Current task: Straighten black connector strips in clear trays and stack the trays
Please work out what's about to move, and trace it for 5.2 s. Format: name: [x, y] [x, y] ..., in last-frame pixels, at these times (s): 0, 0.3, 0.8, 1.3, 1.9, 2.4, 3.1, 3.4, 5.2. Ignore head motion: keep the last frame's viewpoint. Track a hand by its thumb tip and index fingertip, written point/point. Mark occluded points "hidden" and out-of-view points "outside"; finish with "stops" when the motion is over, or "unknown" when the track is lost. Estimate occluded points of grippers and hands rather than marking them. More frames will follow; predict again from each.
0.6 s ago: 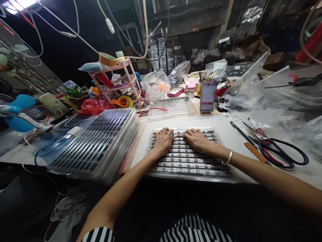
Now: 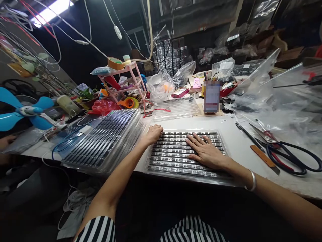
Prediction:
clear ribbed plastic tray cover: [187, 153] [187, 153] [187, 153] [187, 153] [187, 150] [184, 150] [240, 111] [245, 127] [233, 124]
left hand: [160, 133]/[162, 134] [161, 132]/[162, 135] [159, 132]/[158, 134] [165, 140]/[161, 133] [151, 154]/[152, 146] [151, 156]/[153, 148] [141, 153]/[144, 144] [171, 164]/[174, 162] unknown

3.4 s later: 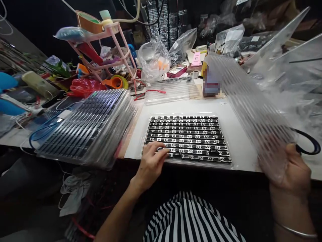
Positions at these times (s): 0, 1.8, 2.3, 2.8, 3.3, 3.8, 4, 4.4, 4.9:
clear ribbed plastic tray cover: [249, 111] [236, 108] [236, 108] [239, 108] [240, 106] [239, 103] stops
right hand: [286, 143]/[270, 131] [274, 135]/[261, 130] [275, 138]/[262, 130] [277, 139]/[264, 131] [278, 140]/[264, 131] stops

